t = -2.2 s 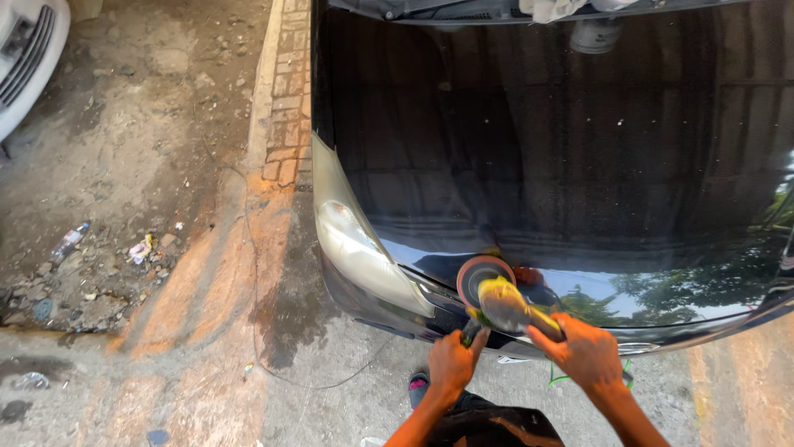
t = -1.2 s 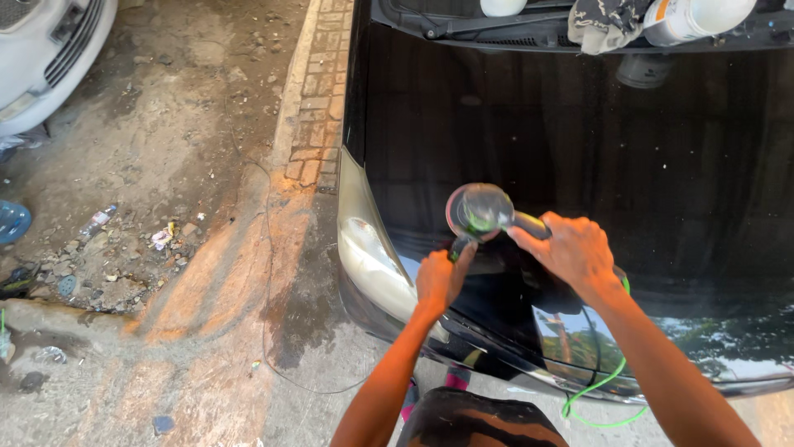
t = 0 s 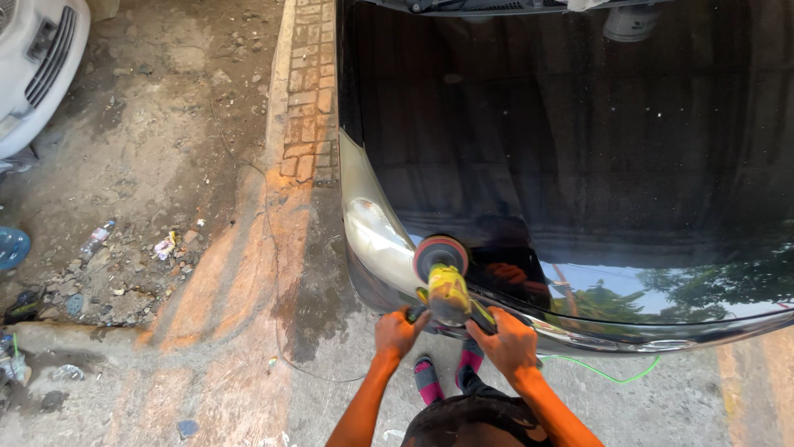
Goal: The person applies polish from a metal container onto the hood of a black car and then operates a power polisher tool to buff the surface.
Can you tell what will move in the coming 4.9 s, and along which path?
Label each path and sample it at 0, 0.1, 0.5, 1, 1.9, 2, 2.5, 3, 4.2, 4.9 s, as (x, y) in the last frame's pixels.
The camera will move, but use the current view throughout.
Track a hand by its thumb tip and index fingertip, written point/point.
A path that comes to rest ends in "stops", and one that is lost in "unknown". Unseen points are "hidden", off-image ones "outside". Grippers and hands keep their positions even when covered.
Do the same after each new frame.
yellow-green power polisher: (448, 289) (431, 283) (470, 281) (483, 255) (476, 234) (490, 226) (420, 227) (435, 212) (465, 130) (358, 122)
left hand: (429, 314)/(413, 316) (416, 310)/(400, 309) (454, 307)/(433, 316) (464, 281)/(442, 294) (456, 259)/(430, 277) (468, 252)/(440, 269) (403, 255)/(381, 272) (416, 241)/(390, 260) (444, 156)/(416, 177) (350, 154)/(332, 184)
right hand: (468, 322)/(489, 305) (455, 314)/(475, 296) (494, 313)/(509, 297) (508, 288)/(525, 275) (497, 264)/(513, 255) (511, 256)/(528, 251) (438, 251)/(457, 243) (450, 239)/(471, 236) (479, 154)/(502, 167) (376, 136)/(407, 149)

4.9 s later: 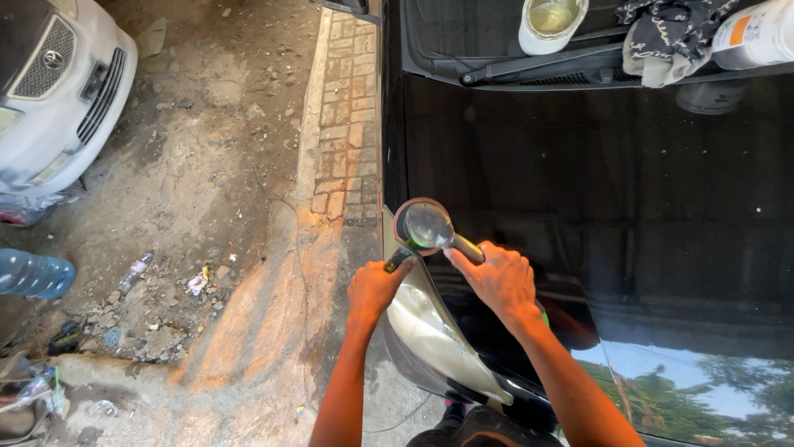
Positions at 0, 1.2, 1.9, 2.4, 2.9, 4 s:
yellow-green power polisher: (427, 227) (423, 169) (465, 139) (424, 207) (477, 341) outside
left hand: (415, 260)/(392, 283) (409, 203)/(388, 225) (443, 175)/(414, 188) (417, 242)/(401, 265) (473, 377)/(457, 396) outside
right hand: (449, 254)/(480, 263) (439, 191)/(473, 205) (476, 163)/(507, 178) (446, 227)/(485, 234) (509, 376)/(550, 371) outside

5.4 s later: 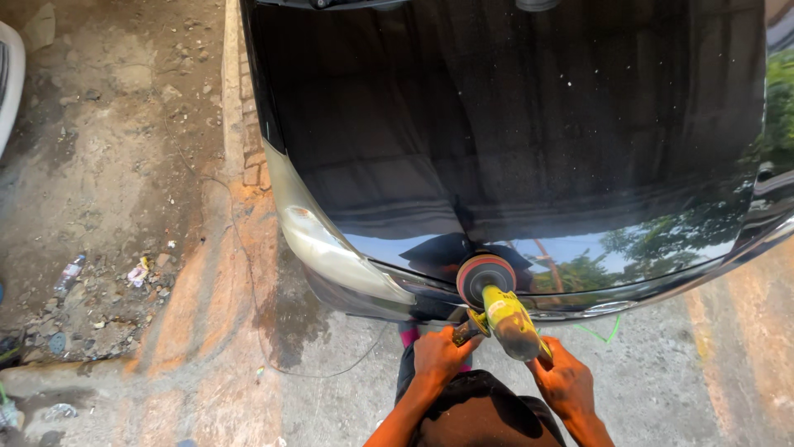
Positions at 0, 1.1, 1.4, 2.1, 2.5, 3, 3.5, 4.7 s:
yellow-green power polisher: (506, 317) (556, 327) (501, 317) (461, 277) (467, 272) (456, 280) (469, 273) (466, 276)
left hand: (480, 339)/(454, 340) (525, 346)/(490, 341) (474, 343)/(444, 342) (441, 302)/(415, 314) (441, 298)/(414, 309) (435, 305)/(408, 317) (447, 298)/(416, 310) (442, 301)/(412, 314)
right hand: (523, 355)/(537, 338) (562, 365)/(570, 377) (513, 358)/(526, 345) (483, 311)/(496, 295) (487, 308)/(500, 291) (479, 313)/(490, 299) (487, 307)/(501, 293) (484, 311)/(496, 299)

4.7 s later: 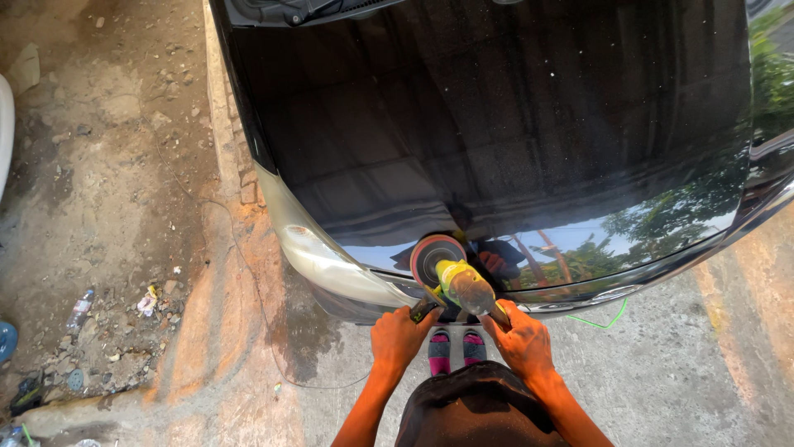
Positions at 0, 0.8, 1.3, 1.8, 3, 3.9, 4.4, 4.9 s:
yellow-green power polisher: (462, 283) (468, 285) (493, 310) (441, 314) (453, 268) (493, 304) (539, 356) (564, 351)
left hand: (440, 311)/(412, 326) (444, 315)/(416, 328) (467, 337)/(439, 341) (425, 340)/(402, 349) (434, 295)/(413, 307) (470, 328)/(445, 337) (507, 376)/(478, 374) (526, 368)/(498, 352)
right hand: (482, 317)/(493, 303) (487, 319)/(498, 305) (511, 349)/(523, 336) (468, 345)/(476, 330) (472, 297)/(487, 289) (514, 337)/(528, 324) (540, 397)/(542, 369) (561, 387)/(566, 362)

